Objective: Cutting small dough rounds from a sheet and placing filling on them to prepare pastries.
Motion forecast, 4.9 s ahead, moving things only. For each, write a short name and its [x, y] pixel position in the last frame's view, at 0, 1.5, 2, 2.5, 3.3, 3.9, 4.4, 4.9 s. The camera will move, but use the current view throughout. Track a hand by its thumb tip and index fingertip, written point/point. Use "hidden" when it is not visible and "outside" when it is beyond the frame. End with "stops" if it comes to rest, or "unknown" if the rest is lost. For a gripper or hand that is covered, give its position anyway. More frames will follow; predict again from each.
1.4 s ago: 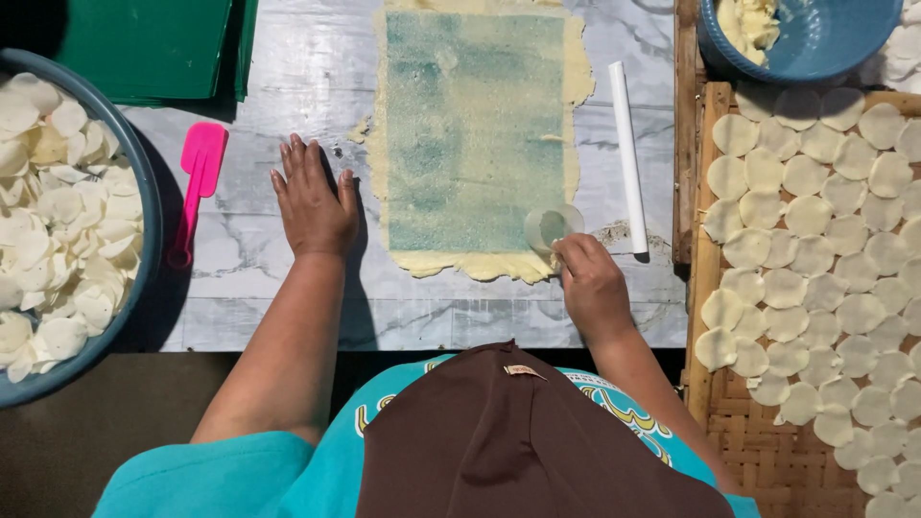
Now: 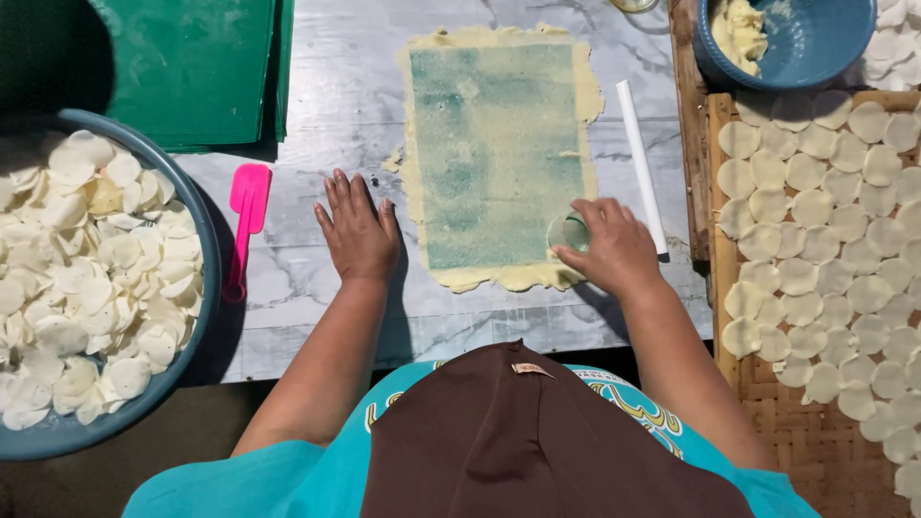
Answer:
small translucent cup cutter: [571, 235] [570, 198] [579, 164] [561, 152] [603, 107] [565, 105] [562, 106] [577, 61]
right hand: [560, 251]/[577, 206] [553, 202]/[576, 178] [561, 173]/[588, 136] [543, 161]/[571, 131] [586, 115]/[612, 85] [546, 107]/[575, 88] [544, 106]/[570, 91] [562, 48]/[592, 41]

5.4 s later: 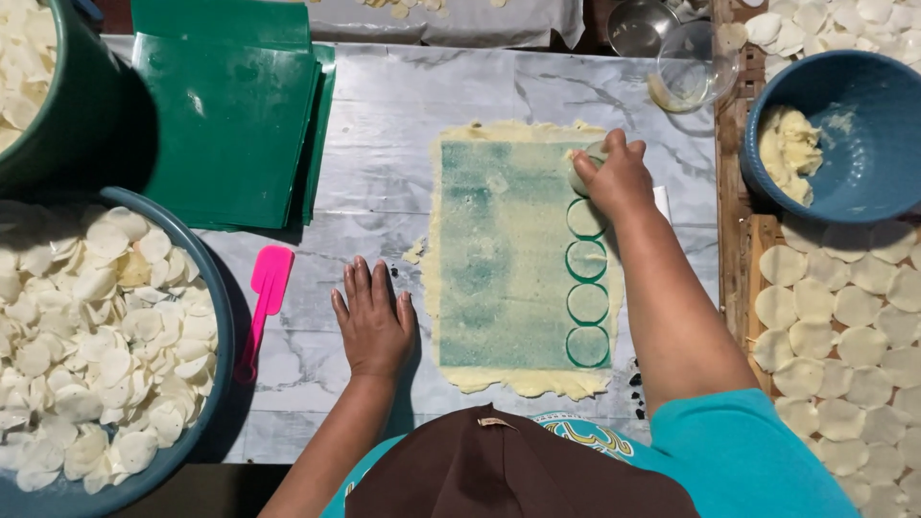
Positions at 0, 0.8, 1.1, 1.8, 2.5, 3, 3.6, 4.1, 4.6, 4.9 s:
small translucent cup cutter: [589, 167] [565, 150] [557, 148] [555, 153] [551, 195] [550, 200] [568, 247] [549, 242] [573, 270] [571, 298]
right hand: [574, 156]/[605, 153] [551, 131]/[578, 130] [535, 140]/[567, 136] [546, 138]/[571, 132] [537, 187]/[566, 181] [532, 190]/[562, 180] [557, 232]/[570, 216] [531, 236]/[556, 224] [557, 263]/[572, 242] [558, 291]/[571, 266]

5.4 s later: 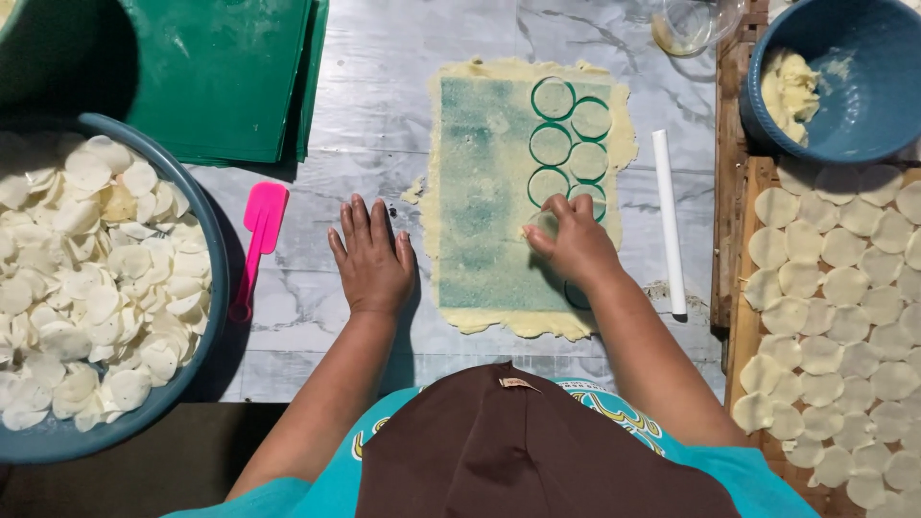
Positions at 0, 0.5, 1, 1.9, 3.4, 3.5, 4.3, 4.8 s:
small translucent cup cutter: [545, 230] [555, 238] [559, 283] [543, 269] [523, 249] [522, 247] [498, 238] [523, 205]
right hand: [527, 230]/[547, 214] [539, 233]/[555, 208] [543, 279]/[558, 252] [528, 266]/[545, 247] [509, 248]/[524, 221] [506, 248]/[522, 219] [481, 242]/[498, 222] [504, 200]/[519, 175]

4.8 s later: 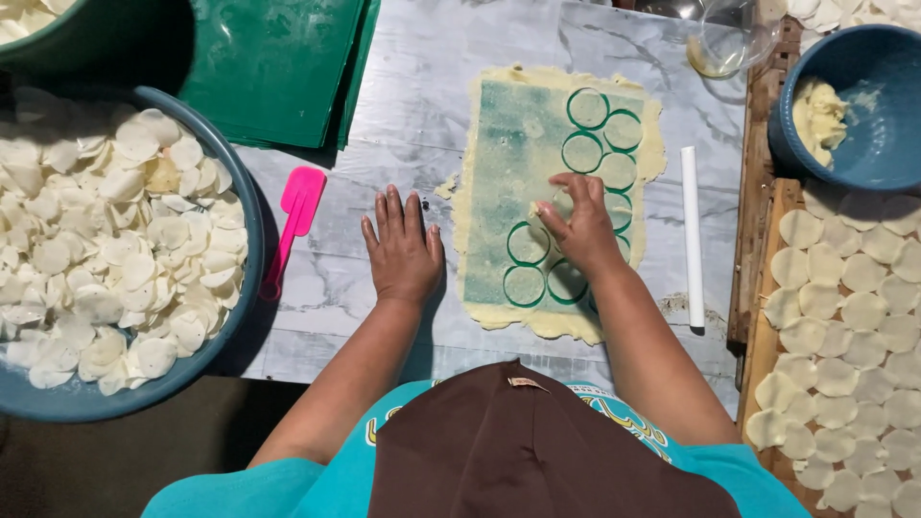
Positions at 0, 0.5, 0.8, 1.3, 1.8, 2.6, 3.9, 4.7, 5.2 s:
small translucent cup cutter: [554, 211] [532, 199] [533, 200] [567, 156] [537, 156] [558, 107] [517, 82] [506, 125] [506, 129]
right hand: [536, 205]/[552, 183] [514, 195]/[538, 182] [517, 200]/[535, 186] [557, 143]/[566, 128] [523, 147]/[542, 137] [544, 94]/[559, 86] [497, 69]/[519, 64] [483, 121]/[501, 109] [489, 121]/[501, 107]

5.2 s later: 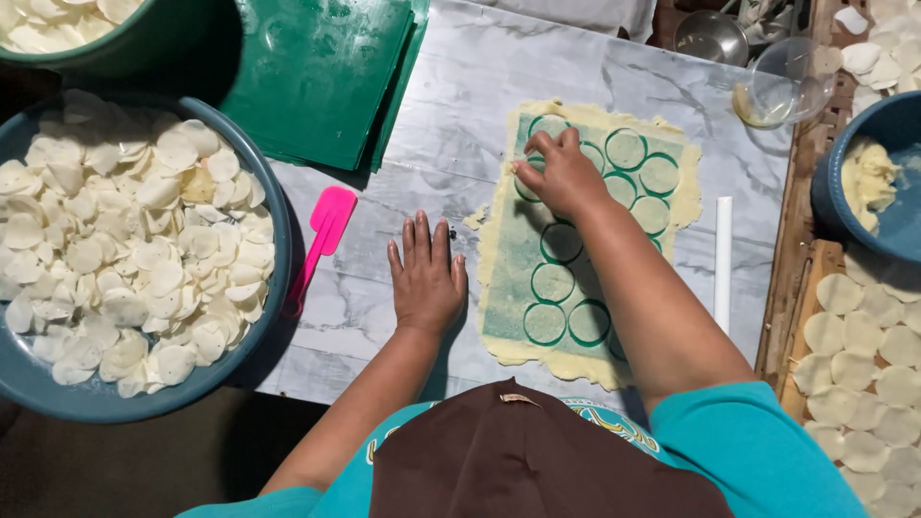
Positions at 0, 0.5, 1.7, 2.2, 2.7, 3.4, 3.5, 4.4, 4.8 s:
small translucent cup cutter: [534, 176] [514, 230] [484, 308] [490, 333] [479, 357] [475, 352] [479, 347] [468, 297] [483, 295]
right hand: [518, 167]/[531, 153] [501, 211]/[518, 200] [486, 265]/[503, 250] [501, 274]/[510, 249] [480, 317]/[493, 296] [475, 307]/[492, 293] [488, 294]/[500, 282] [489, 259]/[502, 242] [497, 251]/[514, 236]

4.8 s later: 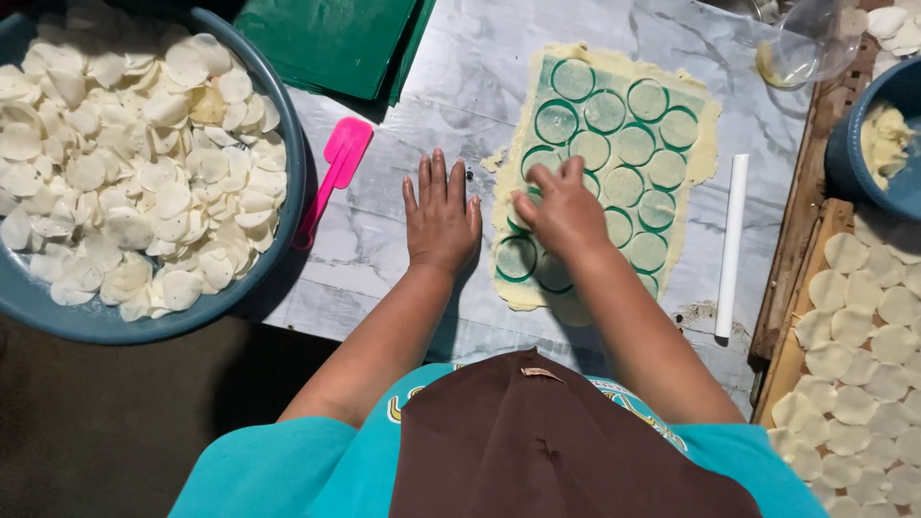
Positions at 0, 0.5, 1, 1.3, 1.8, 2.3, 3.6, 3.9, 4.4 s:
small translucent cup cutter: [532, 201] [758, 302] [797, 280] [823, 265] stops
thin rolled dough sheet: [599, 186] [599, 186] [599, 186] [599, 186] [600, 204] [592, 205] [593, 205] stops
right hand: [516, 197]/[533, 184] [697, 289]/[731, 270] [701, 204]/[726, 177] [691, 161]/[711, 149] [701, 155]/[724, 151] [713, 153]/[715, 152] [727, 141]/[733, 133] [703, 141]/[711, 146] [702, 150]/[711, 139]

